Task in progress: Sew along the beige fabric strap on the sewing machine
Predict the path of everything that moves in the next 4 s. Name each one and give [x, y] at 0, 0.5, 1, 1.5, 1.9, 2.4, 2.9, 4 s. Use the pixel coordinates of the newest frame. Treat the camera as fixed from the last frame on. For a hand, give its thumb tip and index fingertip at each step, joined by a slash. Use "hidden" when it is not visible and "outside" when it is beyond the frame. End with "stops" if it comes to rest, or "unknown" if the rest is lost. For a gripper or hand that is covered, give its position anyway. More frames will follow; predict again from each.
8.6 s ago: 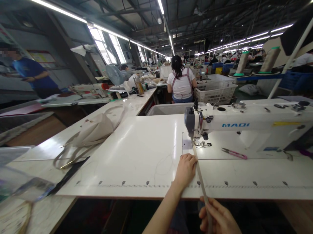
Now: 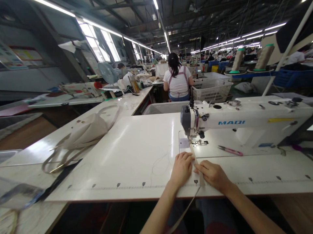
beige fabric strap: [201, 182] [199, 184] [196, 184] [199, 177] [197, 176] [209, 175] [209, 176] [195, 178]
left hand: [191, 163]/[196, 160] [193, 165]/[198, 161] [191, 160]/[194, 155] [188, 156]/[193, 154] [188, 157]/[192, 152] [188, 157]/[192, 156] stops
right hand: [198, 172]/[195, 167] [200, 172]/[194, 169] [201, 170]/[196, 166] [194, 165]/[195, 165] [192, 166]/[190, 159] [200, 171]/[203, 168] [198, 178]/[198, 169] [194, 167]/[192, 163]

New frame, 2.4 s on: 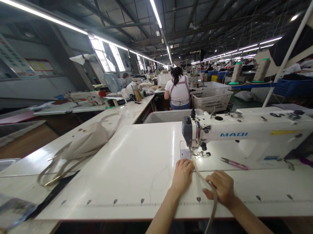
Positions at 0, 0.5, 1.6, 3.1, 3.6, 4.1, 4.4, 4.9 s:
beige fabric strap: [214, 192] [214, 194] [199, 195] [208, 203] [212, 203] [214, 209] [211, 206] [204, 204]
right hand: [205, 188]/[207, 183] [202, 195]/[203, 184] [197, 182]/[195, 178] [199, 180]/[196, 178] [198, 180]/[195, 175] [199, 180]/[195, 176] [199, 181]/[195, 176] [199, 182]/[197, 178]

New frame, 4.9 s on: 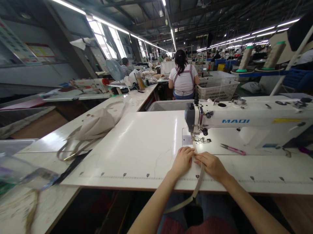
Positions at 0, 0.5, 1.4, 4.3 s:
beige fabric strap: [200, 180] [199, 180] [198, 178] [204, 175]
left hand: [191, 158]/[197, 155] [192, 159]/[198, 156] [191, 156]/[197, 153] [205, 212]/[207, 203]

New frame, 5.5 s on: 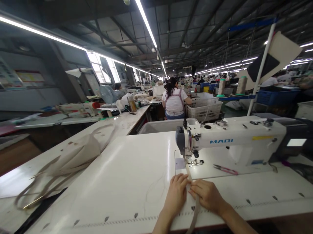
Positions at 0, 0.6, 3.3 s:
beige fabric strap: [198, 201] [198, 207] [200, 214]
left hand: [184, 189]/[193, 183] [184, 188]/[193, 183] [193, 208]/[196, 203]

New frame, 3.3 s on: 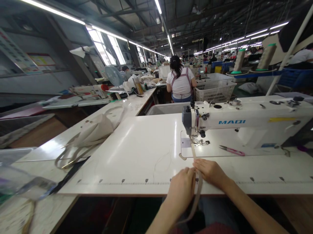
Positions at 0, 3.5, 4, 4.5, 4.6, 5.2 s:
beige fabric strap: [200, 184] [200, 185] [206, 184] [207, 185] [207, 184] [200, 179]

